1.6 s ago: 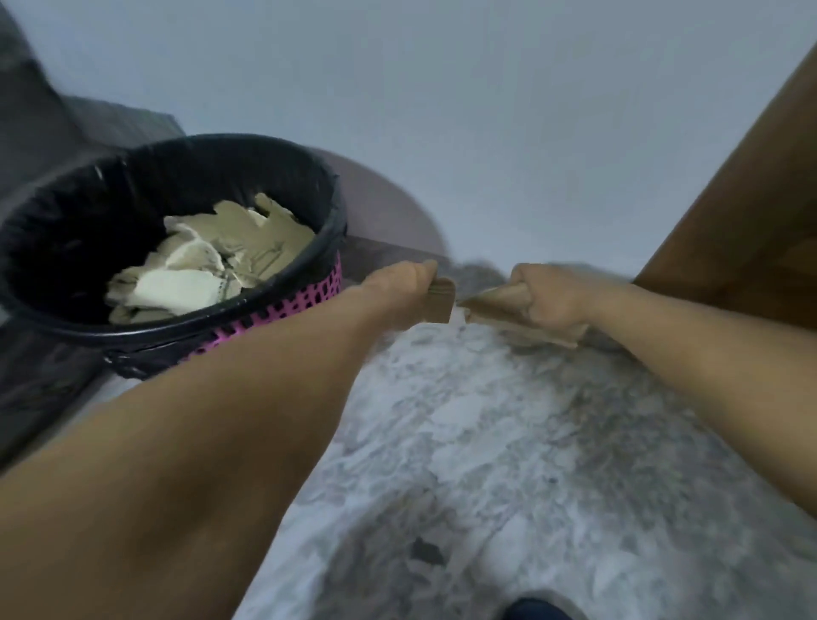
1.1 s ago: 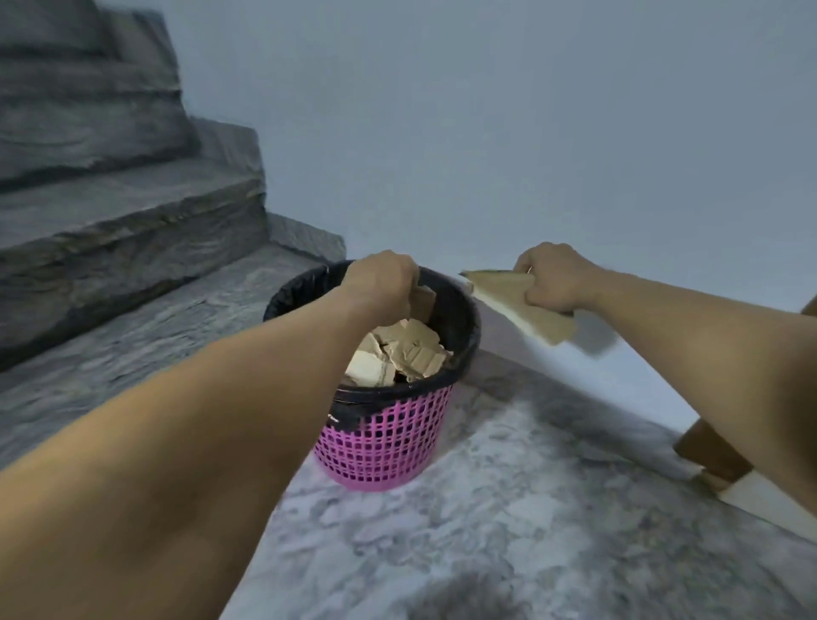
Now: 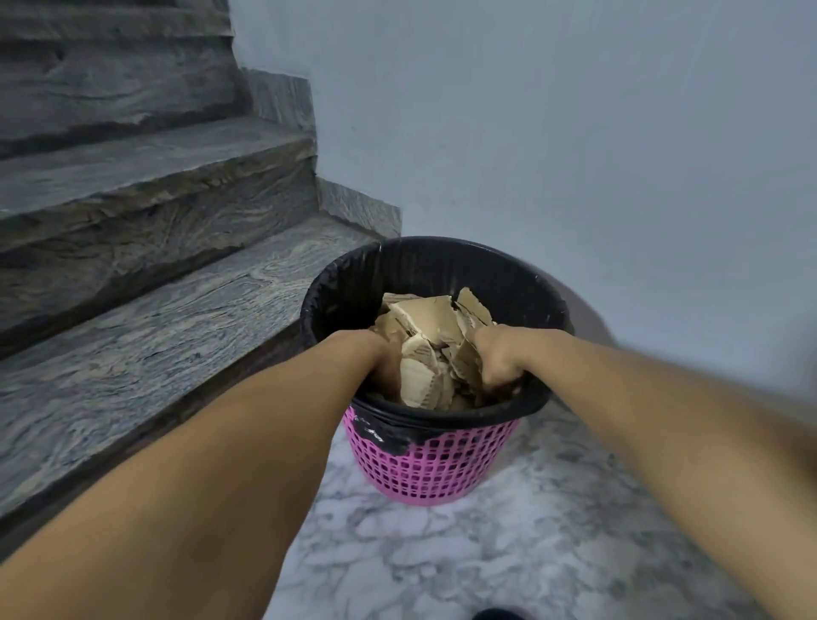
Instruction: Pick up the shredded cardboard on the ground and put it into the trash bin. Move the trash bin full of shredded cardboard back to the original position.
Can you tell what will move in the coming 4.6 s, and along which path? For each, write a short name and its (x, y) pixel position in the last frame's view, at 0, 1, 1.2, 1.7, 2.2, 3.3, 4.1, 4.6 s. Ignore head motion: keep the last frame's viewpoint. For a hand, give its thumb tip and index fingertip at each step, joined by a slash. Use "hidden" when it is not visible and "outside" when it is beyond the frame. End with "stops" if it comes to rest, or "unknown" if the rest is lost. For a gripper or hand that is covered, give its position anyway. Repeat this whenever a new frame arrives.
pink trash bin with black liner: (434, 368) (434, 368) (434, 368) (434, 368) (434, 368) (435, 338) (499, 280) hidden
left hand: (401, 414)/(399, 327) (401, 396)/(417, 286) (399, 406)/(416, 305) (400, 414)/(413, 318) (357, 336)/(348, 273) (321, 345)/(299, 334) outside/(6, 166) unknown
right hand: (481, 395)/(476, 363) (485, 351)/(439, 297) (453, 359)/(431, 316) (455, 385)/(434, 326) (503, 301)/(490, 282) (541, 307)/(542, 261) outside unknown

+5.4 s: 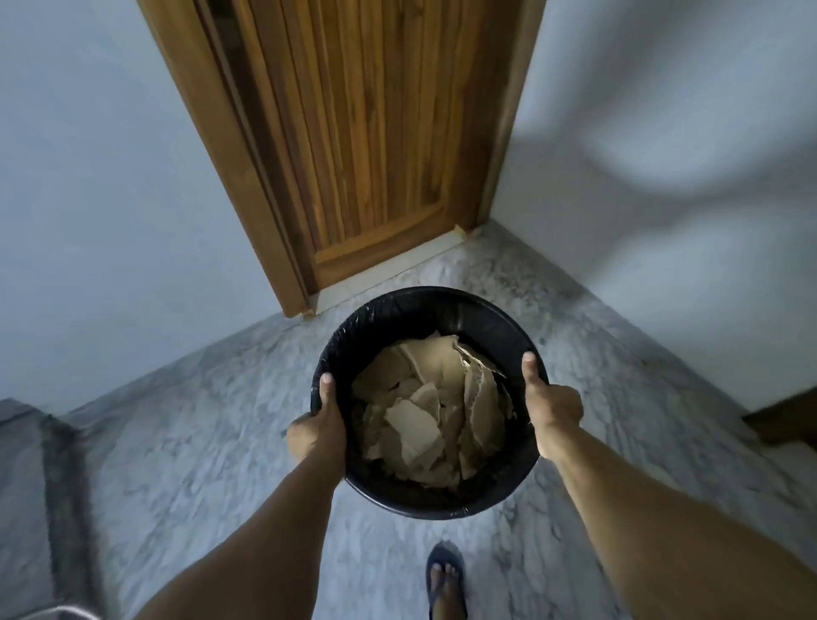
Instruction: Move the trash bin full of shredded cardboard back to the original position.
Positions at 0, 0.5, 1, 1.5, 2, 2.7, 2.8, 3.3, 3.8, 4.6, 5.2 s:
pink trash bin with black liner: (429, 401) (568, 483) outside outside hidden hidden hidden hidden hidden hidden hidden
left hand: (322, 370)/(338, 423) (462, 412)/(443, 453) (734, 573)/(667, 617) outside outside unknown
right hand: (529, 350)/(535, 405) (772, 498)/(758, 542) outside unknown

